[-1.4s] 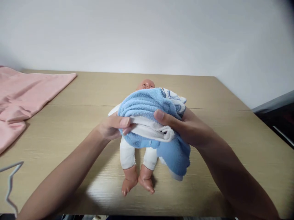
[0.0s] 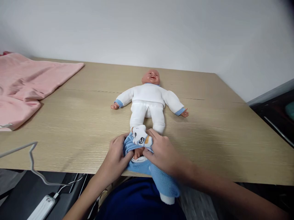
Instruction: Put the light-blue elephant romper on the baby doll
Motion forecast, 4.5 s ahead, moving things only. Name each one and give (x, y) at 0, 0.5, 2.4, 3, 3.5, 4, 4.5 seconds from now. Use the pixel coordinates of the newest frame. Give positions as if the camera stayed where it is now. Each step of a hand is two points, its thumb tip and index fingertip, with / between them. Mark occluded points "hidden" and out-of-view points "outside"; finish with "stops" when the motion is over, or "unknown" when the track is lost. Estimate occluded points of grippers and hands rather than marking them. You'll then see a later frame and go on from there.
light-blue elephant romper: (145, 154) (143, 155) (151, 144) (155, 147) (161, 133) (164, 134) (163, 132)
left hand: (130, 149)/(132, 137) (131, 153)/(133, 134) (128, 126)/(130, 121) (161, 146)/(160, 135) (165, 122)/(158, 125) (161, 131)/(163, 133) (154, 137)/(158, 135)
right hand: (144, 147)/(140, 140) (147, 154)/(141, 140) (168, 132)/(168, 134) (168, 154)/(164, 145) (172, 118)/(170, 124) (179, 127)/(162, 124) (176, 130)/(168, 133)

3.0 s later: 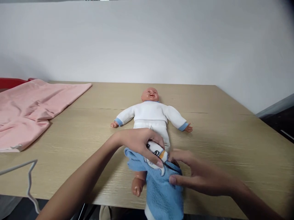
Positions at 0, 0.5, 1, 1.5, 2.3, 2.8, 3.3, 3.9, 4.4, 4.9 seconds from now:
light-blue elephant romper: (156, 172) (161, 156) (164, 157) (164, 154) (164, 146) (165, 163) (168, 171) (164, 173) (162, 168) (161, 157)
left hand: (161, 172)/(161, 157) (165, 144)/(158, 145) (160, 155)/(164, 155) (154, 161)/(159, 157) (163, 165)/(167, 154) (169, 160)/(169, 160) (162, 173)/(167, 158) (163, 169)/(169, 155) (164, 166)/(174, 152) (165, 162)/(169, 152)
right hand: (170, 182)/(166, 169) (171, 140)/(171, 144) (179, 151)/(163, 145) (176, 154)/(170, 155) (171, 149)/(168, 141) (174, 162)/(166, 144) (180, 179)/(175, 170) (181, 177)/(171, 167) (174, 180)/(174, 168) (181, 160)/(178, 153)

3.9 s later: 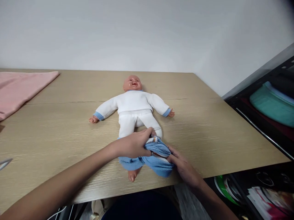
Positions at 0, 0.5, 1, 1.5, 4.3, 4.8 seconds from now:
light-blue elephant romper: (151, 157) (148, 153) (147, 144) (144, 141) (137, 122) (136, 121)
left hand: (150, 154)/(154, 141) (150, 152)/(158, 137) (151, 148)/(154, 138) (153, 143)/(153, 136) (118, 110)/(123, 111) (116, 102)/(120, 105)
right hand: (165, 158)/(157, 150) (160, 161)/(160, 151) (165, 143)/(162, 138) (162, 144)/(157, 134) unknown

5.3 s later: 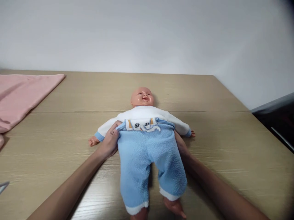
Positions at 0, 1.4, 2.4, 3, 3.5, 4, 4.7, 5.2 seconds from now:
baby doll in white clothes: (147, 133) (147, 130) (147, 133) (141, 130) (145, 132) (145, 132) (147, 133) (147, 133)
left hand: (117, 128)/(124, 131) (137, 122)/(132, 126) (126, 129)/(125, 129) (125, 132)/(125, 130) (118, 126)/(114, 127) (124, 110)/(120, 113) (129, 111)/(125, 113) (129, 108)/(127, 111)

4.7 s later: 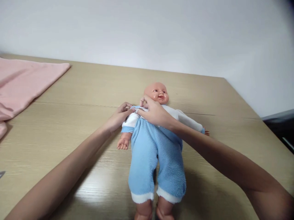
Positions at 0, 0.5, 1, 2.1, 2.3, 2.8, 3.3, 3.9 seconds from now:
baby doll in white clothes: (157, 133) (157, 133) (157, 135) (159, 133) (160, 133) (157, 133) (164, 131) (165, 132)
left hand: (139, 109)/(133, 110) (139, 105)/(135, 108) (145, 103)/(144, 108) (132, 125)/(131, 114) (136, 122)/(132, 110) (181, 124)/(176, 120) (190, 134)/(189, 133) (191, 130)/(190, 128)
right hand: (137, 110)/(139, 106) (138, 104)/(139, 106) (143, 103)/(144, 107) (169, 124)/(170, 125) (186, 129)/(184, 128) (200, 138)/(200, 127) (191, 120)/(202, 114) (188, 133)/(183, 123)

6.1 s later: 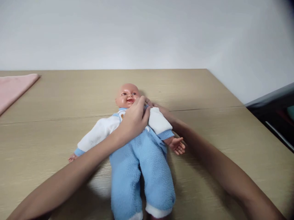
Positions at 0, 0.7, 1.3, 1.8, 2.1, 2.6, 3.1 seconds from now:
left hand: (148, 107)/(151, 107) (145, 110)/(148, 108) (134, 128)/(134, 120) (111, 138)/(111, 140) (106, 131)/(106, 137) (113, 134)/(113, 134) (115, 135)/(103, 146)
right hand: (146, 102)/(147, 109) (169, 123)/(170, 119) (158, 136)/(156, 135) (159, 129)/(160, 131) (156, 123)/(159, 124) (158, 123)/(157, 128) (152, 117)/(155, 118)

